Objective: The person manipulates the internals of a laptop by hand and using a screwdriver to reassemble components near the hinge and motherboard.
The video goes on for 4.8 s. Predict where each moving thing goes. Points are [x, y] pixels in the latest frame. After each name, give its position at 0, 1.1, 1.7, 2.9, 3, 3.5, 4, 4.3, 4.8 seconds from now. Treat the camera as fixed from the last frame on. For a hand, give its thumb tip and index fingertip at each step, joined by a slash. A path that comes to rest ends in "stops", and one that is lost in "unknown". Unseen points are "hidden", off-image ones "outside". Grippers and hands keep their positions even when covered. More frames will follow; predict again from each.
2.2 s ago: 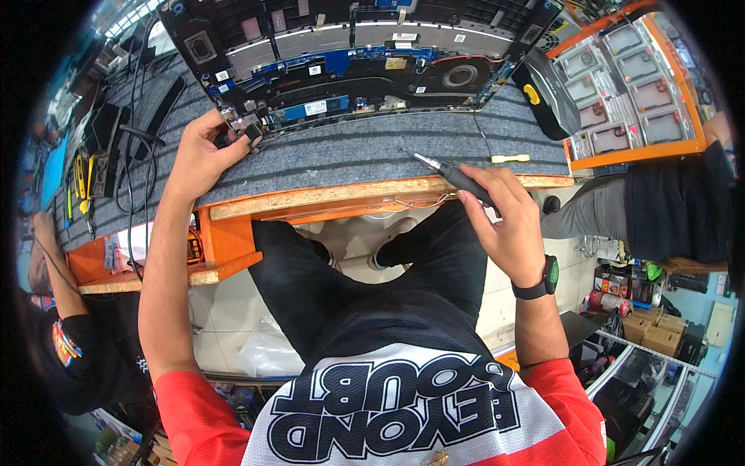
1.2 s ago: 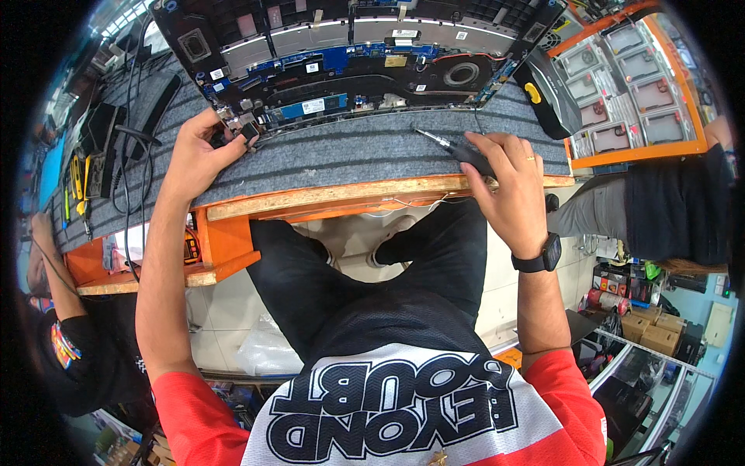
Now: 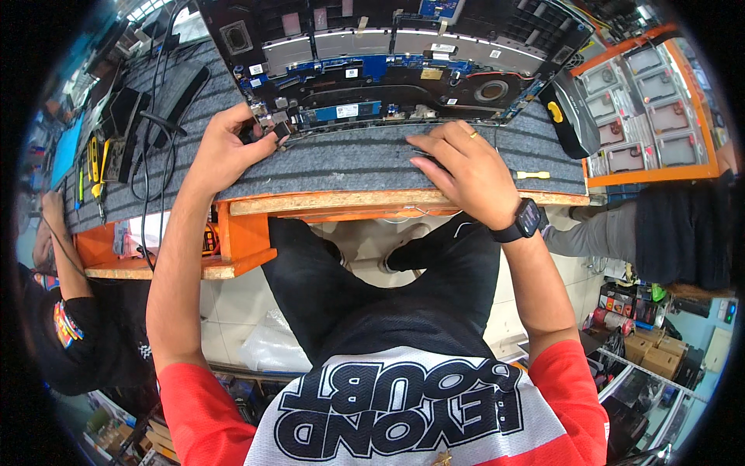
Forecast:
dark grey precision screwdriver: [435, 161] [437, 157] [449, 152] [437, 153] [438, 153] [440, 155] [470, 164] [521, 173] [529, 174]
left hand: [265, 141]/[276, 116] [265, 141]/[278, 116] [275, 139]/[284, 120] [266, 141]/[275, 120] [267, 140]/[276, 120] [271, 140]/[281, 118] [265, 139]/[271, 119] [244, 129]/[250, 107] [241, 122]/[244, 103]
right hand: [422, 164]/[418, 144] [421, 149]/[424, 140] [422, 145]/[424, 136] [419, 148]/[423, 140] [419, 148]/[423, 140] [421, 150]/[426, 140] [472, 178]/[474, 152] [516, 189]/[525, 170] [532, 186]/[543, 170]

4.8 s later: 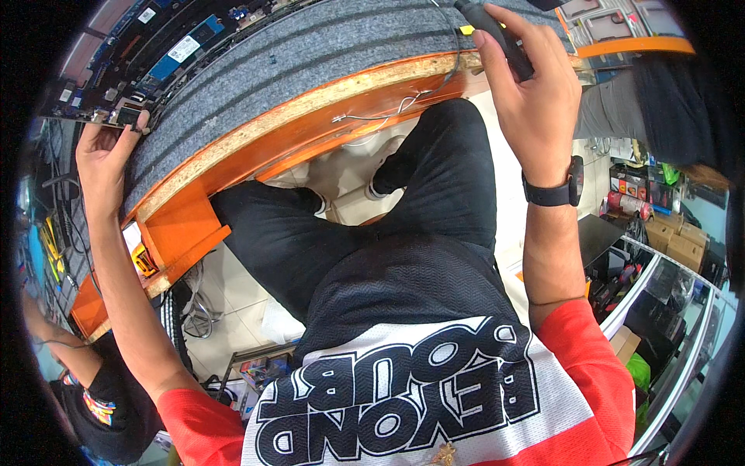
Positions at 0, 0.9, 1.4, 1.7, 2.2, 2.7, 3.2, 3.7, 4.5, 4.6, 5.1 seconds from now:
dark grey precision screwdriver: [483, 21] [478, 14] [464, 8] [469, 9] [468, 8] [472, 12] [468, 9] [470, 13] [469, 11] stops
left hand: [130, 125]/[128, 107] [134, 126]/[131, 106] [141, 121]/[138, 100] stops
right hand: [495, 37]/[503, 10] [481, 18]/outside [471, 23]/[491, 18] [470, 26]/[498, 15] [476, 30]/[501, 19] [473, 29]/[497, 21] [475, 30]/[497, 25] [469, 30]/[490, 21] [470, 25]/[487, 31] [471, 26]/[491, 22] [473, 27]/[494, 21]

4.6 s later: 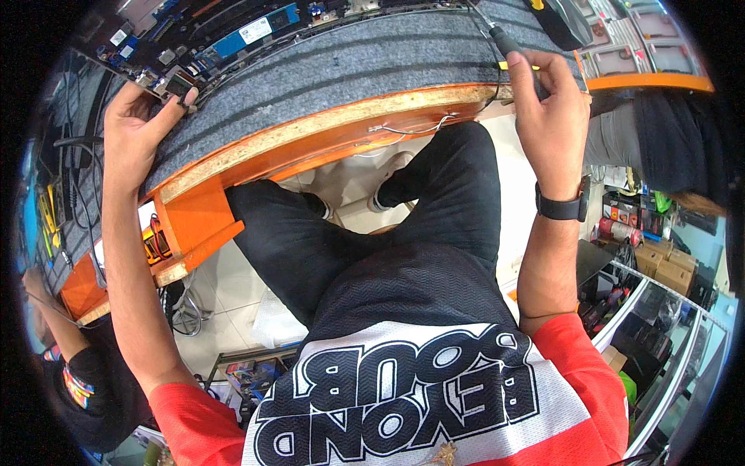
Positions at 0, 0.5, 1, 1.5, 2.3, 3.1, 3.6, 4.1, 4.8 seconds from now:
dark grey precision screwdriver: [505, 44] [504, 43] [506, 47] [543, 54] [493, 54] [491, 90] [506, 118] [502, 128] [498, 126]
left hand: [177, 100]/[179, 78] [178, 101]/[178, 78] [179, 101]/[177, 79] [196, 100]/[196, 77] [223, 111]/[205, 54] [149, 132]/[137, 88] [321, 93]/[310, 71] [337, 69]/[329, 60] [323, 65]/[315, 53]
right hand: [507, 63]/[522, 60] [507, 63]/[525, 59] [506, 60]/[522, 61] [548, 74]/[554, 63] [507, 77]/[506, 56] [499, 109]/[500, 82] [512, 139]/[515, 108] [510, 147]/[509, 118] [504, 146]/[504, 115]

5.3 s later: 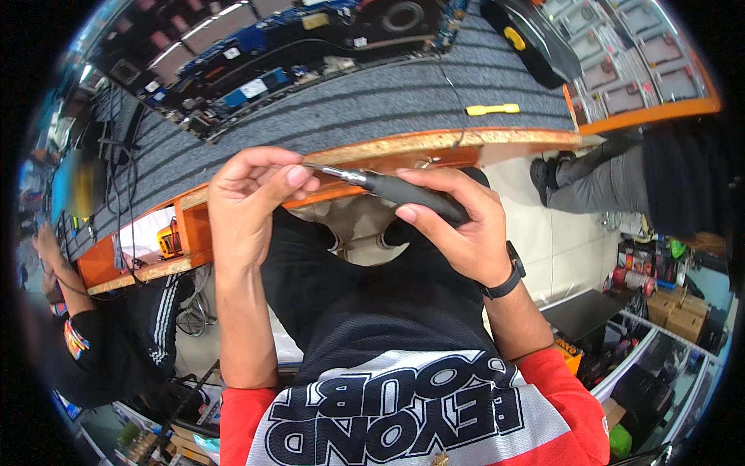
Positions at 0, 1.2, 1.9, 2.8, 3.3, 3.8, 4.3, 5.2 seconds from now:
dark grey precision screwdriver: [396, 190] [319, 198] [289, 150] [272, 151] [270, 151] [257, 163] [250, 176] [254, 174]
left hand: [295, 167]/[292, 157] [204, 185]/[203, 157] [226, 153]/[219, 150] [235, 160]/[220, 158] [237, 160]/[222, 158] [221, 164]/[209, 155] [219, 131]/[202, 113] [223, 132]/[206, 121]
right hand: [404, 213]/[405, 175] [331, 222]/[329, 195] [290, 172]/[303, 140] [279, 175]/[279, 140] [275, 175]/[277, 138] [260, 171]/[267, 162] [264, 176]/[256, 179] [266, 174]/[259, 189]

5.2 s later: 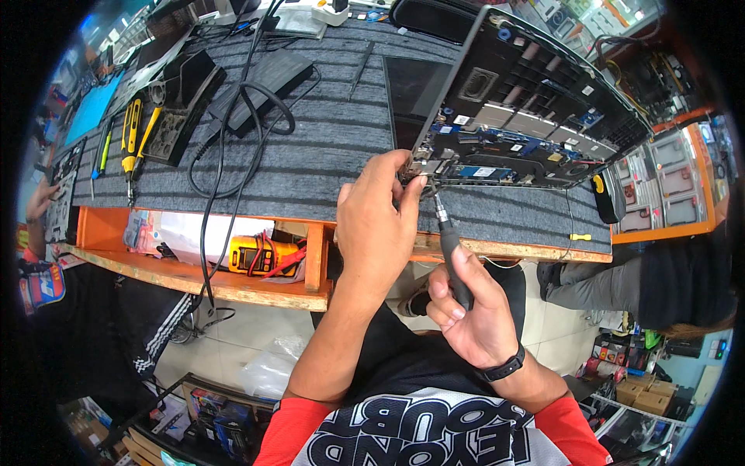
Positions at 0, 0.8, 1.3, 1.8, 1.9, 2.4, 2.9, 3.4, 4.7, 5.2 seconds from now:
dark grey precision screwdriver: [449, 240] [450, 242] [449, 244] [449, 243] [448, 244] [445, 245] [449, 243] [449, 245] [442, 246] [493, 277]
left hand: [420, 182]/[407, 160] [424, 184]/[412, 161] [425, 183]/[411, 160] [425, 183]/[411, 160] [424, 183]/[410, 160] [423, 182]/[408, 159] [425, 183]/[411, 158] [423, 184]/[408, 160] [413, 183]/[396, 161] [389, 194]/[368, 167]
right hand: [468, 247]/[448, 256] [477, 243]/[439, 258] [473, 246]/[433, 244] [473, 246]/[434, 246] [468, 247]/[430, 248] [471, 246]/[432, 247] [474, 246]/[432, 242] [471, 244]/[431, 247] [466, 239]/[423, 240] [504, 284]/[482, 270]

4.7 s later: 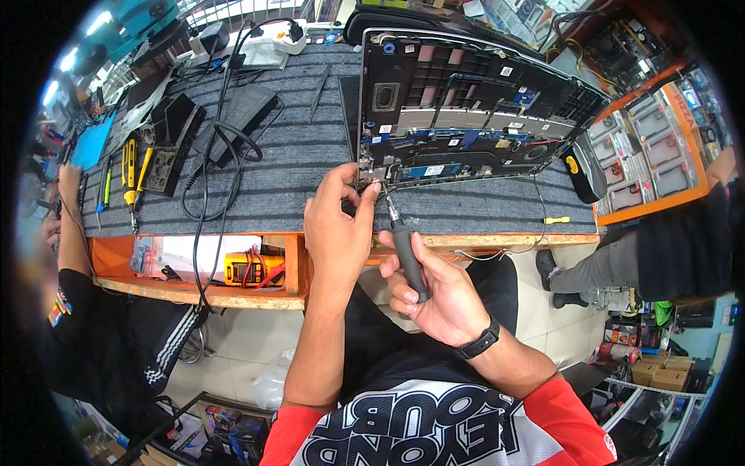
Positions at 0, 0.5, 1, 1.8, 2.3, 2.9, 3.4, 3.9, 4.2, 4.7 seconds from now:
dark grey precision screwdriver: [403, 242] [460, 267] [593, 242] [595, 193] [587, 195] [588, 202] [589, 206] [586, 206] [573, 200] hidden
left hand: [374, 188]/[356, 171] [346, 201]/[326, 180] [454, 212]/[449, 207] [257, 109]/[250, 99] [325, 65]/[325, 62] [351, 68]/[353, 67] [346, 55]/[345, 54] [348, 57]/[348, 58] [311, 2]/[309, 1] [319, 183]/[321, 171]
right hand: [425, 234]/[384, 239] [470, 273]/[449, 262] [602, 242]/[596, 223] [591, 192]/[592, 188] [585, 199]/[589, 193] [584, 203]/[587, 198] [585, 206]/[587, 200] [580, 205]/[582, 200] [567, 199]/[573, 187] [554, 167]/[550, 153]

